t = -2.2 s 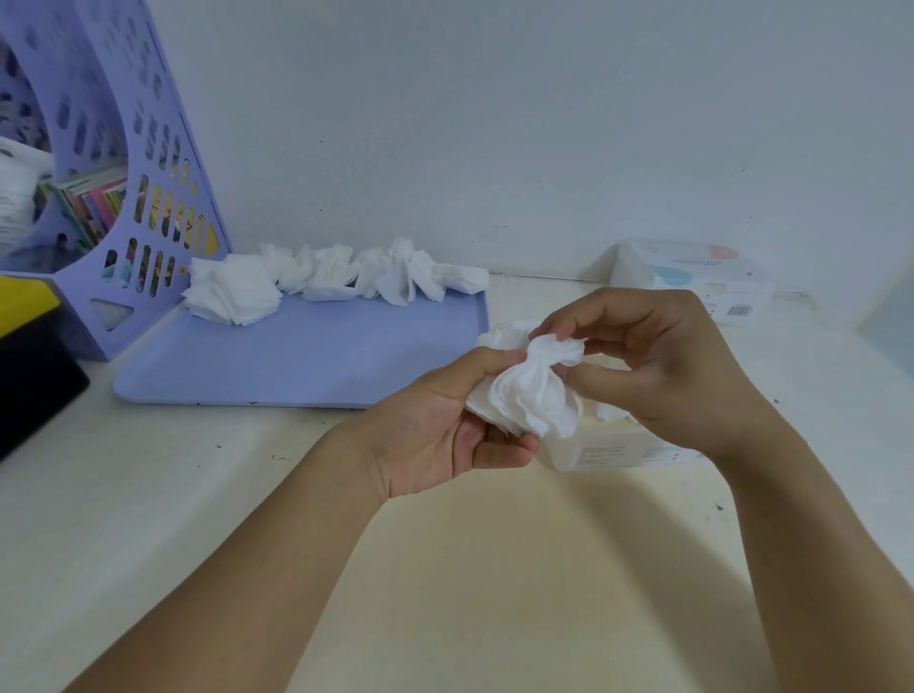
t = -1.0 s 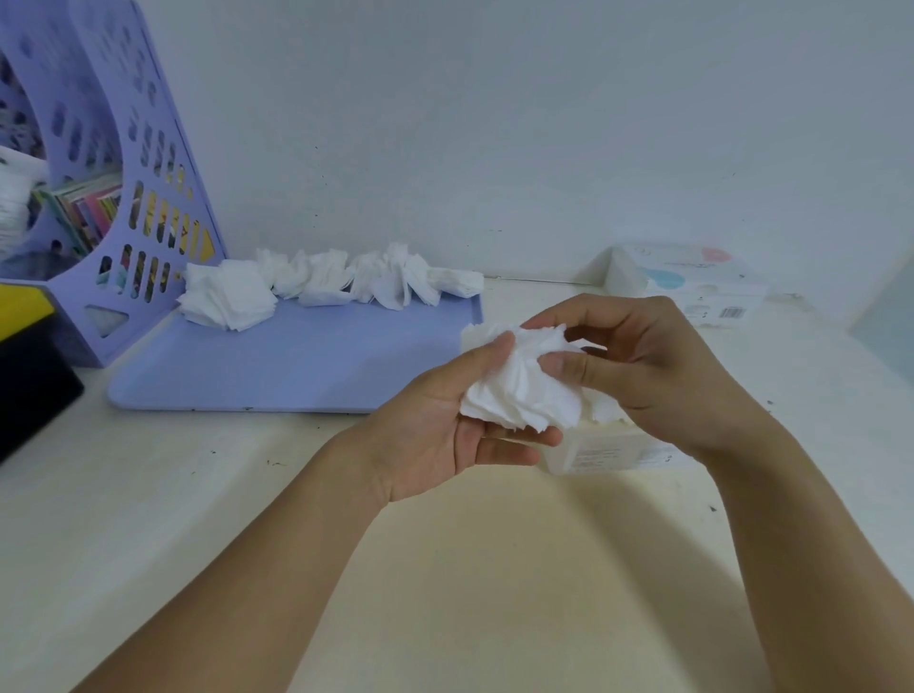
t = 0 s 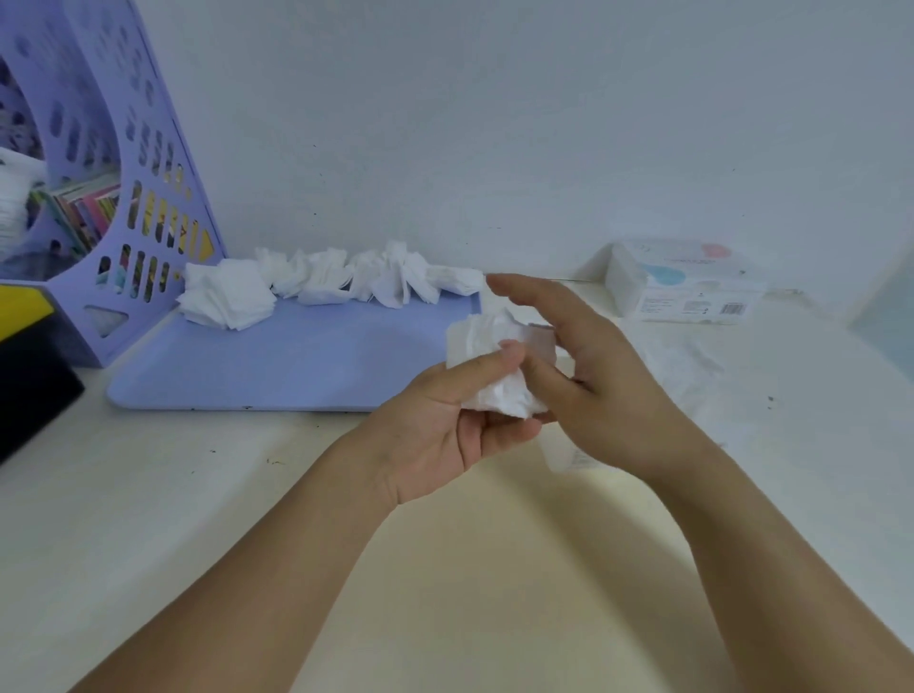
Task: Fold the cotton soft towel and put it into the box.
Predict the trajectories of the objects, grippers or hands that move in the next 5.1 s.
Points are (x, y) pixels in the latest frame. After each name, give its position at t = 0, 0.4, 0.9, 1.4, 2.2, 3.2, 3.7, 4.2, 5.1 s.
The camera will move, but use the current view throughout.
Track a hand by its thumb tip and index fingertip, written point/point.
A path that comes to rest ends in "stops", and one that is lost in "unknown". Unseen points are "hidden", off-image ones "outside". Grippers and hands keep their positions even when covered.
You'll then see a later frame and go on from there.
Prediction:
bunch of white cotton pads: (496, 366) (551, 366) (594, 379) hidden hidden hidden hidden hidden hidden
thick stack of white cotton pads: (227, 293) (227, 293) (227, 293) (227, 293) hidden (180, 295) (298, 302) (428, 294) (529, 287)
left hand: (533, 345)/(560, 356) (555, 320)/(600, 363) (565, 351)/(544, 343) (598, 401)/(580, 403) (258, 268)/(244, 255) (219, 314)/(227, 298) (357, 331)/(330, 297) (461, 312)/(429, 291) (426, 330)/(418, 317)
right hand: (518, 349)/(500, 288) (536, 384)/(525, 331) (569, 350)/(588, 350) (574, 357)/(628, 359) (308, 291)/(309, 299) (226, 349)/(233, 334) (355, 353)/(344, 296) (455, 325)/(452, 287) (519, 311)/(496, 282)

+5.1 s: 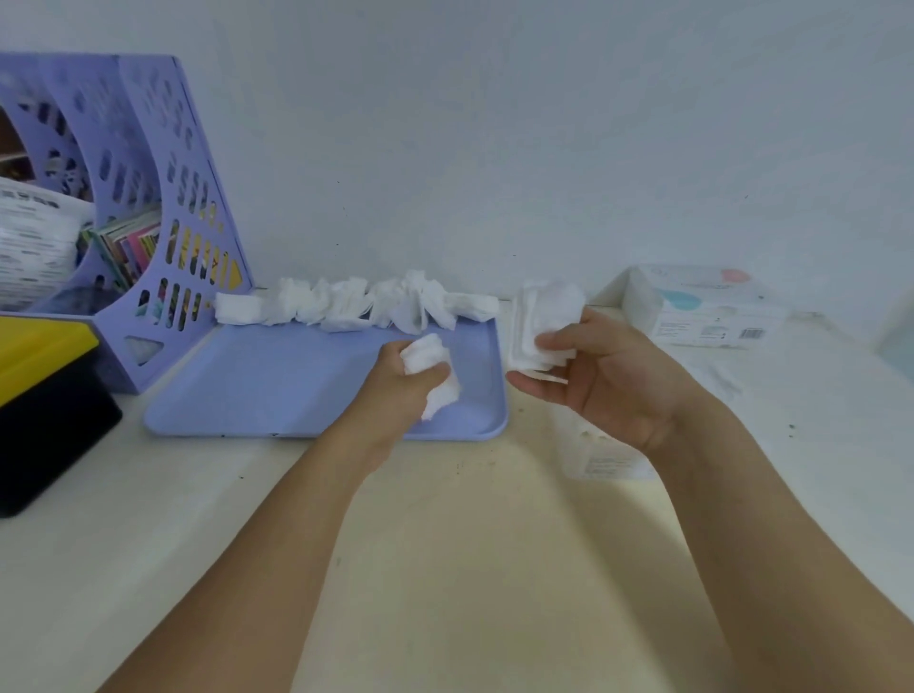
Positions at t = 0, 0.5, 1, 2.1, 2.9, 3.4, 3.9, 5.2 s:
thick stack of white cotton pads: (547, 324) (514, 331) (480, 364) (496, 387) (495, 401) (496, 406) (494, 401) (495, 390)
left hand: (445, 359)/(437, 346) (448, 295)/(466, 320) (455, 333)/(503, 340) (478, 341)/(529, 354) (496, 350)/(543, 374) (478, 330)/(546, 368) (499, 343)/(541, 376) (488, 390)/(517, 373)
right hand: (536, 343)/(513, 314) (520, 337)/(509, 306) (493, 360)/(476, 329) (502, 344)/(488, 343) (502, 381)/(493, 365) (486, 398)/(480, 351) (486, 389)/(476, 393) (500, 404)/(496, 360)

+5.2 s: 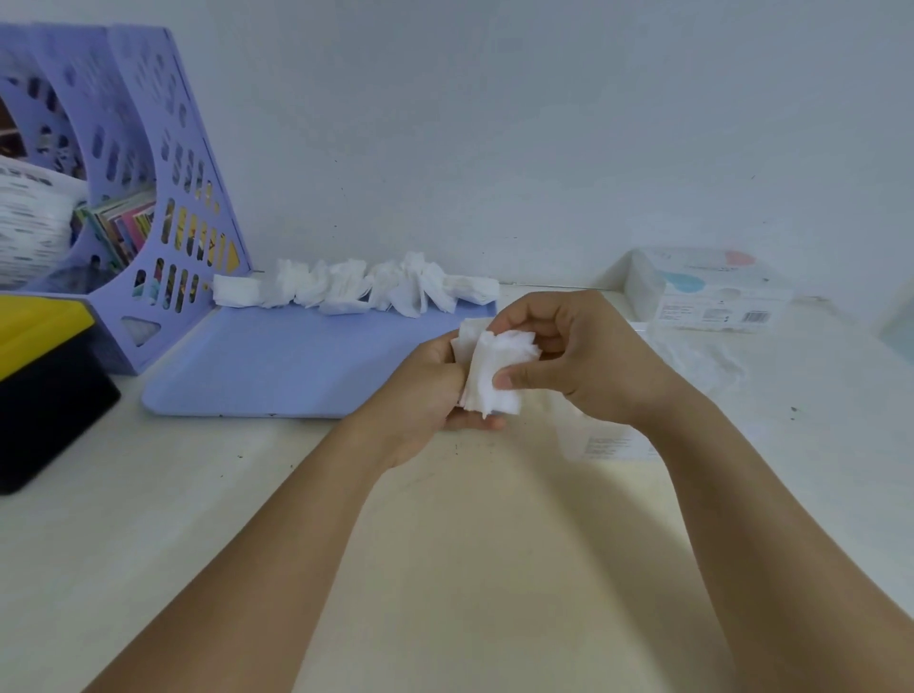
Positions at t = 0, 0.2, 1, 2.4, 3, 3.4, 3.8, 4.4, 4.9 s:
thick stack of white cotton pads: (494, 369) (505, 362) (505, 359) (502, 360) (489, 363) (492, 365) (496, 361) (642, 281) (585, 356)
left hand: (488, 371)/(516, 353) (484, 346)/(523, 347) (528, 393)/(517, 328) (496, 409)/(526, 385) (505, 397)/(527, 369) (504, 400)/(525, 377) (501, 386)/(528, 371) (569, 342)/(551, 295) (565, 370)/(540, 310)
right hand: (499, 384)/(495, 339) (506, 375)/(498, 340) (515, 388)/(495, 326) (535, 323)/(524, 320) (537, 345)/(531, 364) (554, 372)/(553, 374) (536, 379)/(490, 313) (652, 263)/(614, 280) (580, 318)/(588, 365)

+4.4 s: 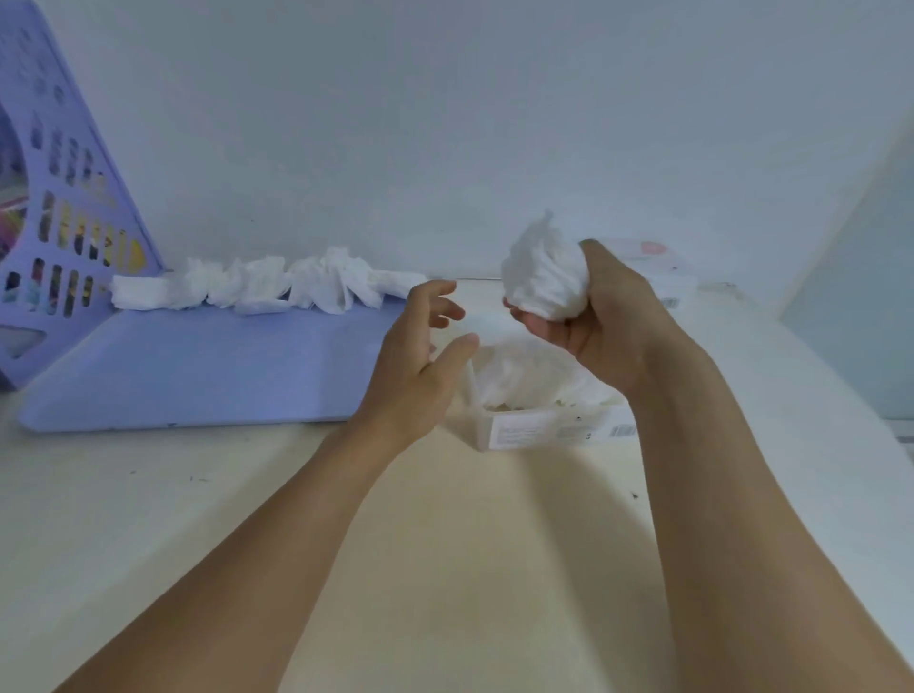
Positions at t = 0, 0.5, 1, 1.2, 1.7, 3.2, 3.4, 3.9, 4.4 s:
thick stack of white cotton pads: (546, 272) (499, 347) (490, 362) (487, 369) hidden hidden hidden hidden hidden
small stack of white cotton pads: (398, 284) (398, 284) (398, 284) (398, 284) (398, 284) (324, 316) (301, 321) (293, 320) (297, 312)
few loose white cotton pads: (361, 283) (361, 283) (361, 283) (361, 283) (361, 283) (361, 283) (361, 283) (356, 278) (376, 263)
left hand: (476, 335)/(460, 288) (479, 362)/(454, 303) (477, 367)/(485, 370) (493, 375)/(478, 343) (478, 352)/(454, 340) (317, 283)/(336, 283) (281, 300)/(289, 297) (279, 323)/(280, 302) (295, 321)/(298, 305)
right hand: (553, 254)/(522, 272) (491, 310)/(503, 356) (491, 363)/(525, 350) (470, 357)/(502, 379) (458, 320)/(482, 321) (321, 319)/(319, 296) (355, 273)/(372, 247) (376, 295)/(375, 287) (406, 288)/(408, 291)

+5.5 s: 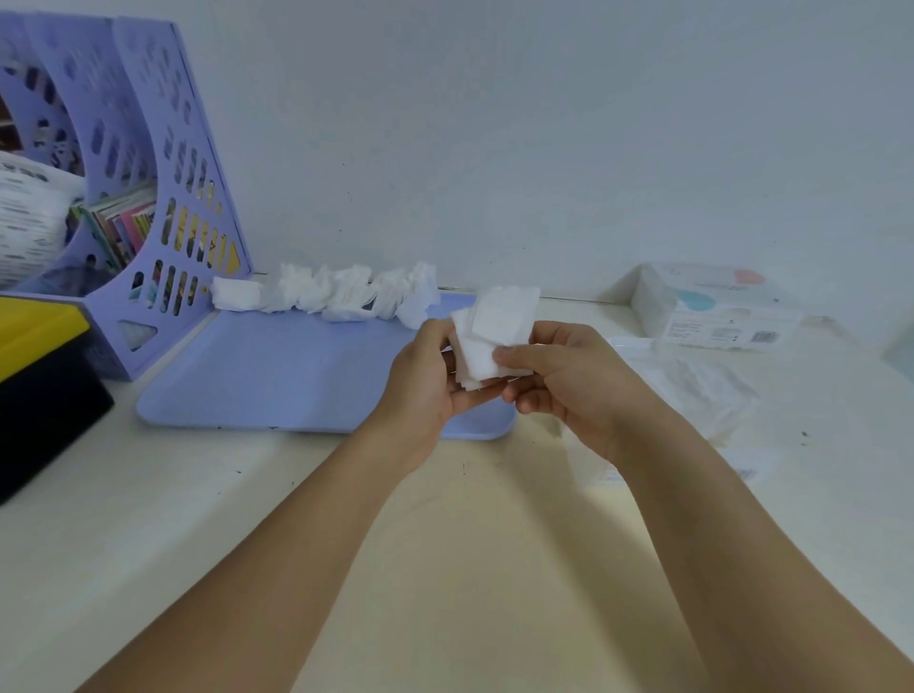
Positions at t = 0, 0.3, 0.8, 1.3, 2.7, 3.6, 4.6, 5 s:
small stack of white cotton pads: (483, 349) (487, 345) (505, 348) (507, 343) (491, 335) (522, 346) hidden hidden
few loose white cotton pads: (506, 317) (508, 317) (517, 327) (510, 339) hidden hidden hidden hidden
left hand: (460, 331)/(489, 331) (481, 326)/(500, 334) (491, 330)/(509, 337) (484, 331)/(504, 329) (508, 343)/(490, 341) (552, 396)/(502, 271) (668, 423)/(684, 385) (697, 439)/(669, 363)
right hand: (501, 357)/(490, 351) (504, 356)/(503, 360) (534, 311)/(522, 305) (517, 329)/(524, 340) (464, 351)/(505, 246) (491, 373)/(521, 356) (720, 431)/(748, 421) (686, 412)/(731, 422)

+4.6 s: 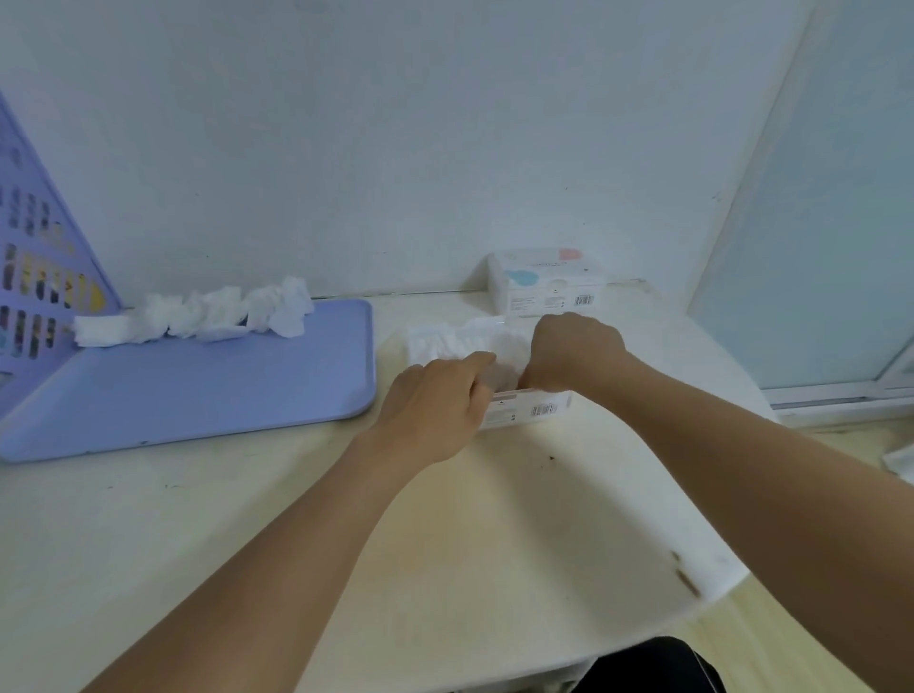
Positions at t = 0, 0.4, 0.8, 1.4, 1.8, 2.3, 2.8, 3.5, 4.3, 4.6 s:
crumpled clump of white cotton pads: (281, 307) (281, 307) (281, 307) (281, 307) (281, 307) (286, 326) (298, 323) (334, 344) (332, 339) (344, 355)
loose pile of white cotton pads: (194, 314) (194, 314) (194, 314) (194, 314) (194, 314) (205, 323) (221, 324) stops
small stack of white cotton pads: (103, 330) (103, 330) (103, 330) (103, 330) (98, 330) (92, 329) (167, 327) (141, 341) stops
left hand: (478, 374)/(495, 344) (497, 381)/(482, 328) (497, 400)/(476, 335) (198, 342)/(181, 325) (153, 293)/(102, 290) (175, 299)/(159, 295) (157, 335)/(159, 321) (274, 295)/(315, 320) (325, 333)/(327, 322) (320, 335)/(347, 330)
right hand: (531, 375)/(545, 363) (488, 362)/(522, 364) (499, 377)/(548, 407) (299, 325)/(278, 260) (243, 256)/(270, 277) (279, 299)/(280, 308) (306, 343)/(302, 317) (335, 360)/(316, 325) (341, 327)/(335, 319) (344, 353)/(353, 347)

